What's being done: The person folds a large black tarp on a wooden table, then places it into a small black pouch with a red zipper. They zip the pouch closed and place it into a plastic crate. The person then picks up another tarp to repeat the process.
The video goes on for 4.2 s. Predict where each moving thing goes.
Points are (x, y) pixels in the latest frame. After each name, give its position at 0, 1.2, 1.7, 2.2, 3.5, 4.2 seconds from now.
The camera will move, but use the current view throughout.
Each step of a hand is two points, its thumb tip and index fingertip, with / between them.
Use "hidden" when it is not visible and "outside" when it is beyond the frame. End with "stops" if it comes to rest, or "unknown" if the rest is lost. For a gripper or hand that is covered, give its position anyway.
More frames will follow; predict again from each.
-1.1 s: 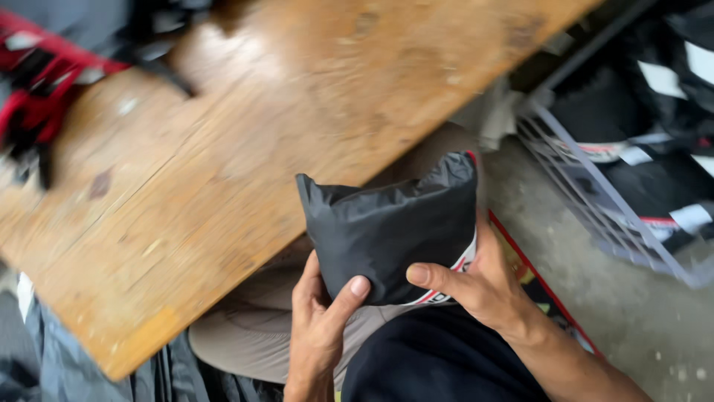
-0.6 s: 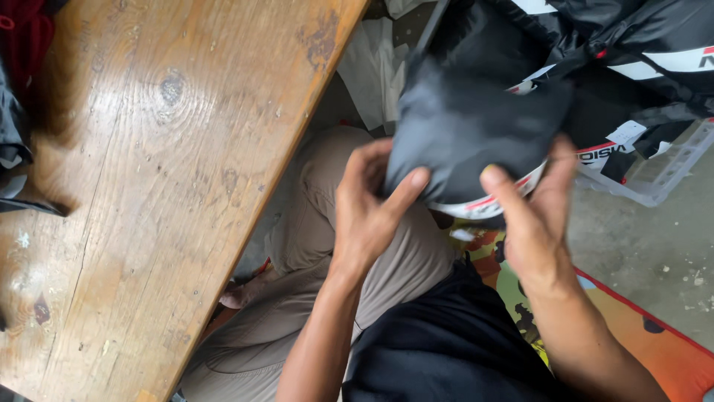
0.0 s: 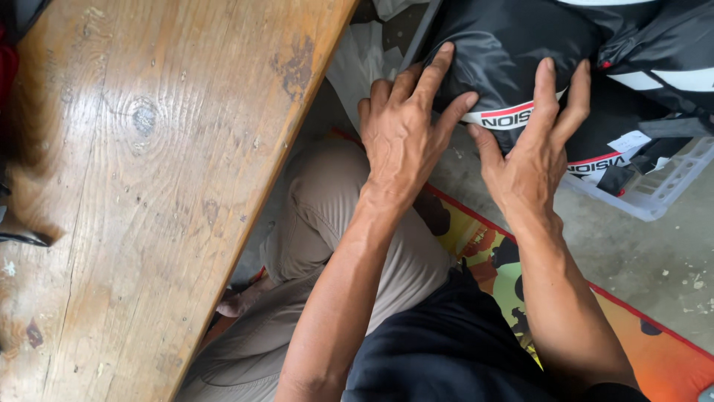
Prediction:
left hand: (476, 104)/(447, 52) (95, 330)/(48, 308) (136, 287)/(145, 282) outside outside outside
right hand: (474, 126)/(548, 70) (113, 306)/(76, 300) unknown

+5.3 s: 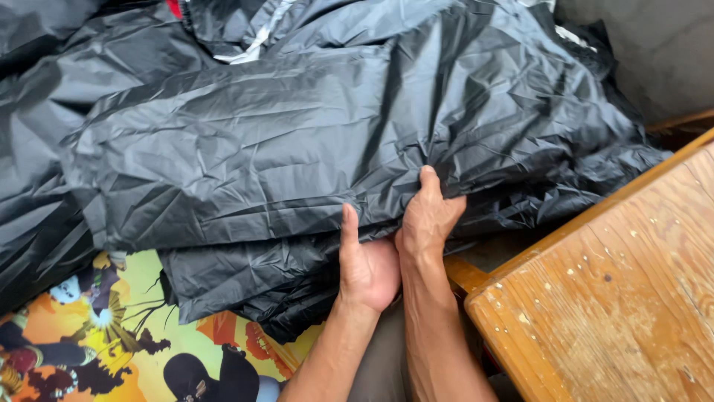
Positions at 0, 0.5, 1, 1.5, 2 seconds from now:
large black tarp: (346, 140) (359, 159) outside outside outside
left hand: (345, 205)/(399, 191) (259, 223)/(292, 183) outside outside outside
right hand: (427, 164)/(443, 164) (394, 239)/(427, 207) outside outside outside

